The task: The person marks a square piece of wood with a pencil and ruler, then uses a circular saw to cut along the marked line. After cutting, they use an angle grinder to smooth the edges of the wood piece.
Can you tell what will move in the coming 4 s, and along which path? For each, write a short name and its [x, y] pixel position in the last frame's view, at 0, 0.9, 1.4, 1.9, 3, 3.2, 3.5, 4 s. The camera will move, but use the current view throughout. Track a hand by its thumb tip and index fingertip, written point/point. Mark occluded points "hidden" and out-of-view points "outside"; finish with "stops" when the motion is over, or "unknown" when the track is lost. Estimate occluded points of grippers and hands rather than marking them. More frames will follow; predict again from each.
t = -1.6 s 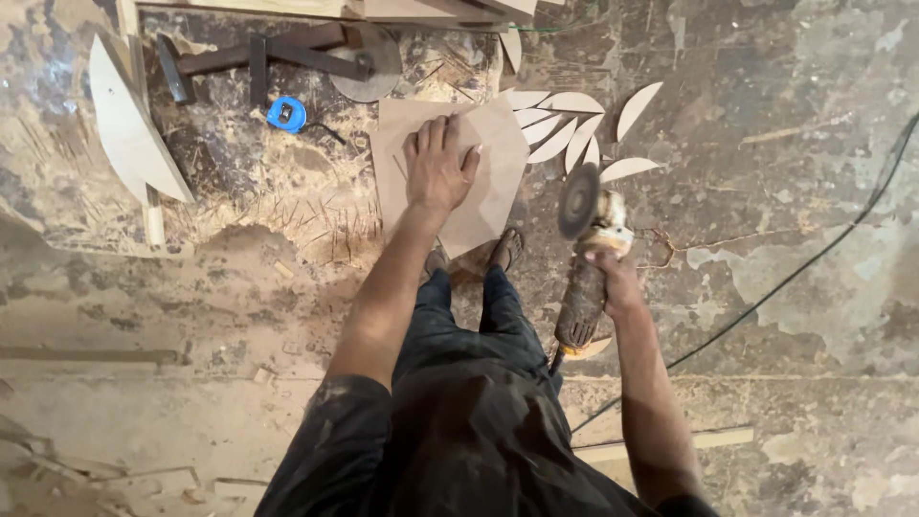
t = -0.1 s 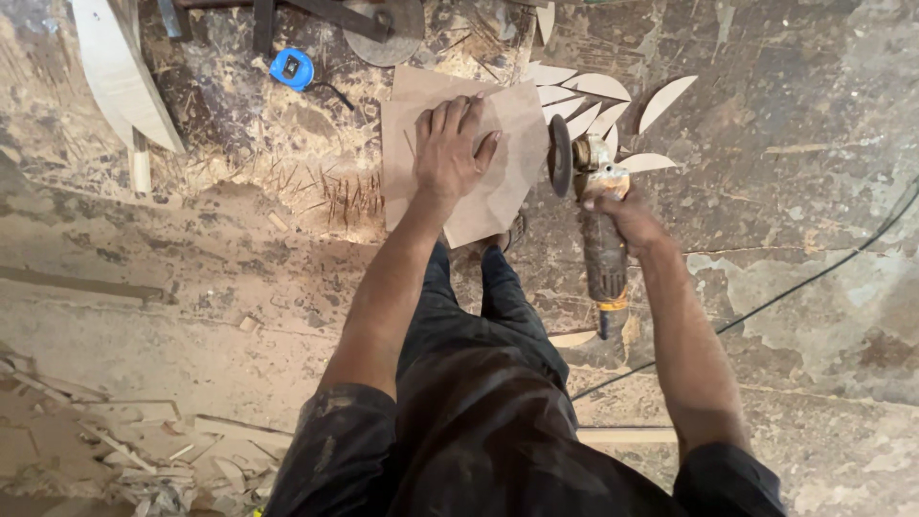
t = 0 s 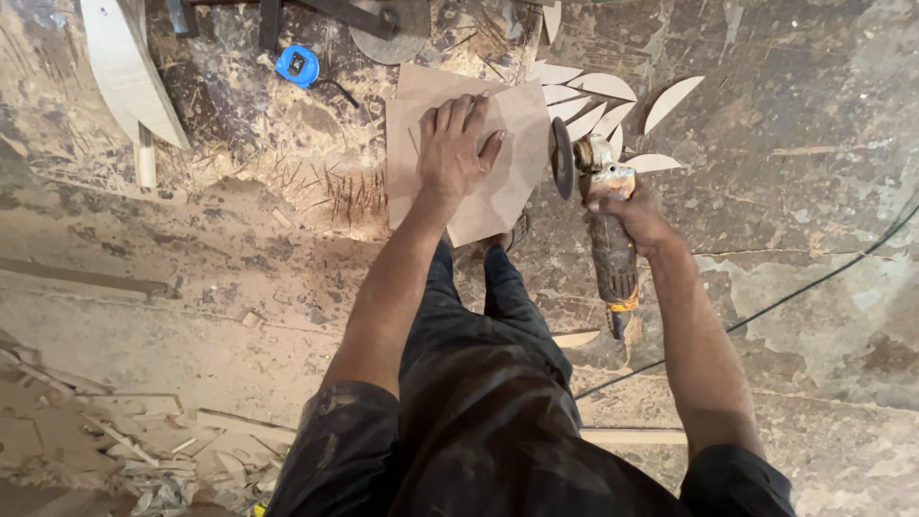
angle grinder: [609, 223] [557, 270] [604, 264] [620, 189] [612, 278] [605, 295] [597, 278] [565, 293]
wooden board with one corner cut off: [494, 161] [492, 165] [499, 154] [510, 142] [506, 149] [504, 152] stops
left hand: [506, 131]/[486, 83] [498, 137]/[478, 93] [499, 122]/[472, 92] [509, 111]/[483, 83] [508, 118]/[481, 87] stops
right hand: [589, 204]/[593, 175] [551, 251]/[552, 239] [602, 246]/[598, 233] [603, 172]/[602, 154] [596, 263]/[598, 237] [591, 278]/[595, 252] [583, 265]/[582, 250] [559, 279]/[561, 264]

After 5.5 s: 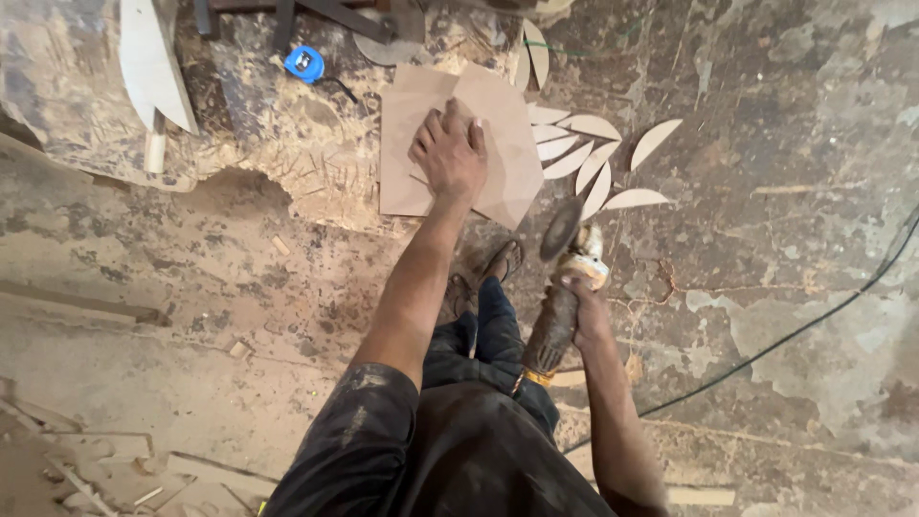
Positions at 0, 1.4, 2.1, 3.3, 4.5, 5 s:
angle grinder: [567, 294] [577, 202] [579, 183] [551, 300] [571, 188] [549, 264]
wooden board with one corner cut off: [485, 144] [496, 127] [492, 131] [484, 150] [491, 136] [485, 147]
square wooden board: [411, 141] [411, 119] [402, 127] stops
left hand: [479, 119]/[451, 93] [496, 99]/[479, 65] [494, 102]/[475, 68] [491, 112]/[474, 76] [494, 108]/[477, 73] [489, 115]/[470, 83]
right hand: [566, 279]/[567, 266] [565, 190]/[569, 169] [565, 172]/[571, 151] [541, 288]/[543, 276] [556, 175]/[561, 159] [542, 249]/[551, 230]

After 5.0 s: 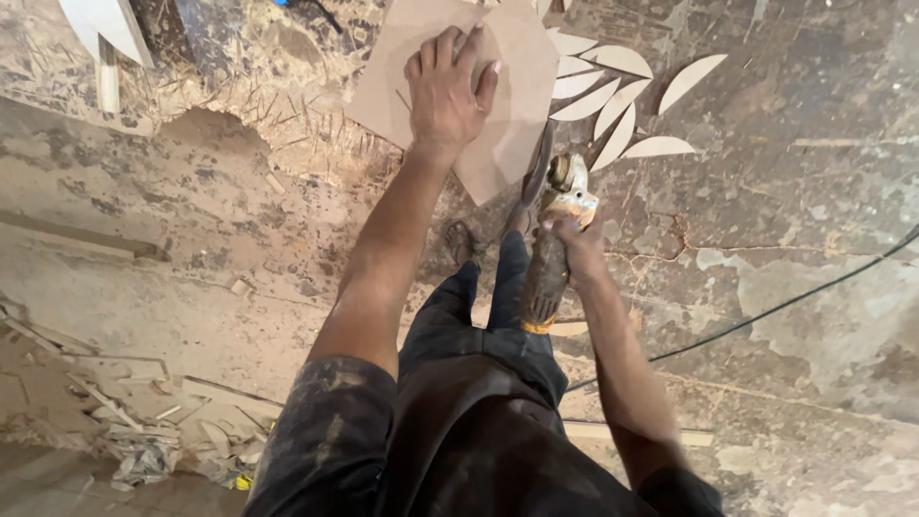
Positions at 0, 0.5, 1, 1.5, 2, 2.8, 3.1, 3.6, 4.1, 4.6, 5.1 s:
angle grinder: [556, 240] [495, 278] [525, 282] [637, 138] [661, 85] [566, 224] [528, 270] [468, 288] [496, 308] [603, 294] [811, 10]
wooden board with one corner cut off: [491, 103] [489, 98] [486, 95] [497, 99] [497, 101] [490, 99] [489, 94] [484, 96] [480, 86] [493, 74] [493, 74]
left hand: [497, 63]/[477, 20] [499, 67]/[479, 22] [495, 69]/[477, 25] [500, 62]/[483, 17] [503, 54]/[487, 9] [495, 60]/[477, 16] [495, 60]/[473, 12] [478, 63]/[452, 23] [480, 125]/[455, 85] [513, 345]/[562, 327] [735, 156]/[729, 90]
right hand: [549, 224]/[561, 201] [493, 248]/[508, 232] [535, 257]/[534, 244] [616, 132]/[617, 109] [627, 100]/[629, 48] [551, 205]/[559, 187] [524, 247]/[535, 228] [480, 261]/[490, 245] [510, 285]/[516, 269] [640, 261]/[634, 241] outside

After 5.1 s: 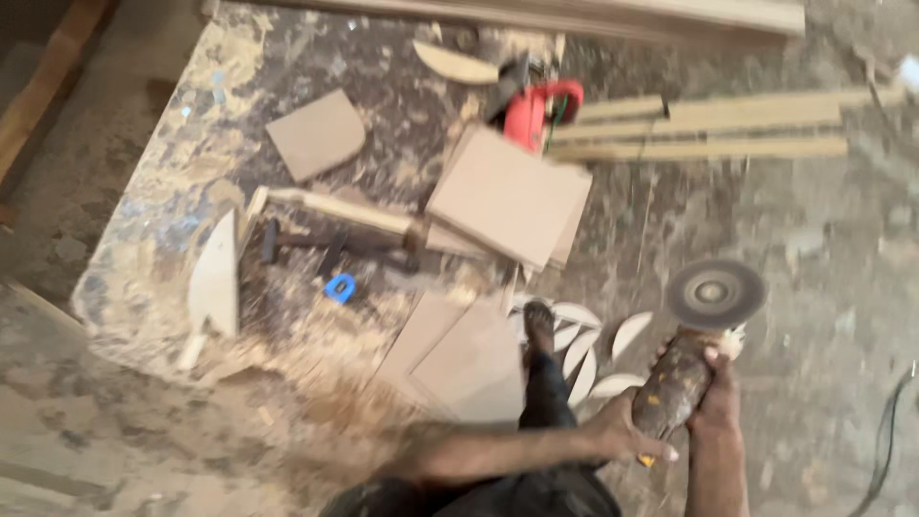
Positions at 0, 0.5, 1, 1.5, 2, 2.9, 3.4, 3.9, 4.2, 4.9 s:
angle grinder: [682, 371] [655, 129] [562, 25] [552, 13] hidden hidden [532, 39] [532, 39] [532, 39] hidden
wooden board with one corner cut off: [474, 366] [474, 366] [474, 366] [474, 366] [474, 366] [481, 360] [542, 295] [861, 258] outside [666, 326]
square wooden board: [419, 348] [419, 348] [419, 348] [419, 348] [419, 348] [419, 348] [419, 348] [419, 348] [419, 348] [451, 331]
left hand: [672, 454]/[654, 397] [654, 259]/[630, 231] [562, 345]/[501, 332] [564, 312]/[501, 299] [542, 323]/[476, 311] [471, 385]/[419, 380] [512, 317]/[498, 289] [518, 346]/[520, 348] [530, 383]/[526, 378] [500, 399]/[498, 389]
right hand: [702, 347]/[676, 332] [636, 156]/[639, 148] [550, 57]/[549, 46] [537, 50]/[537, 20] [656, 82]/[662, 83] [518, 394]/[516, 381] [618, 347]/[581, 325] [890, 344]/[864, 318] outside [721, 384]/[699, 353]

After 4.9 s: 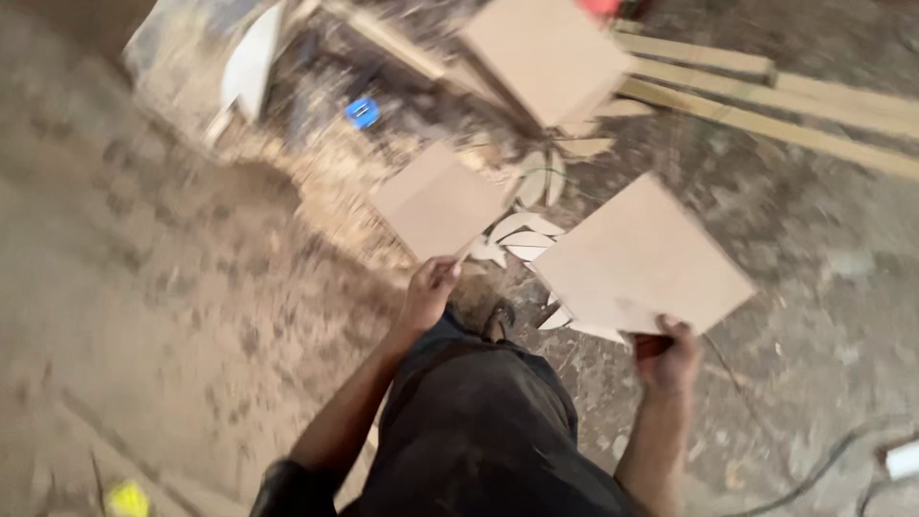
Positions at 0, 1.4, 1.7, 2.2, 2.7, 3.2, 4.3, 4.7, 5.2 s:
wooden board with one corner cut off: [643, 261] [418, 205] [421, 199] [430, 189] [425, 198] stops
square wooden board: [438, 204] [430, 161] [436, 154] [439, 257] [440, 263] [441, 266] [459, 263] stops
left hand: [453, 270]/[457, 264] [397, 267]/[389, 210] [402, 228]/[373, 197] [401, 187]/[381, 175] [388, 245]/[375, 195] [379, 238]/[374, 199] [392, 241]/[383, 206] [388, 239]/[381, 204] [378, 236]/[381, 206]
right hand: [664, 318]/[660, 288] [448, 217]/[480, 176] [446, 211]/[477, 158] [446, 213]/[494, 192] [448, 216]/[486, 187] [447, 215]/[483, 181] [461, 207]/[485, 178] [456, 205]/[481, 172] [463, 209]/[487, 178]

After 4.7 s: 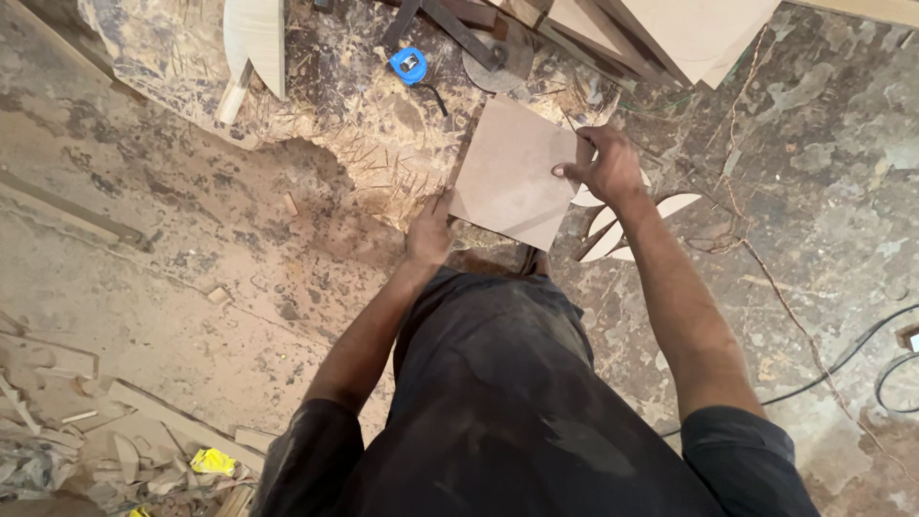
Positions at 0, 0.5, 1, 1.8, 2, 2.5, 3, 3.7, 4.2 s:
left hand: [466, 217]/[454, 177] [455, 215]/[454, 179] [454, 217]/[453, 184] [455, 217]/[466, 184] [466, 215]/[467, 180] [468, 212]/[473, 191] [459, 214]/[459, 184] [460, 227]/[445, 181] [555, 159]/[547, 117]
right hand: [550, 172]/[576, 127] [554, 174]/[577, 130] [557, 169]/[578, 128] [570, 150]/[589, 125] [573, 144]/[588, 122] [577, 147]/[592, 122] [572, 148]/[587, 123] [562, 154]/[578, 125] [558, 150]/[579, 119]

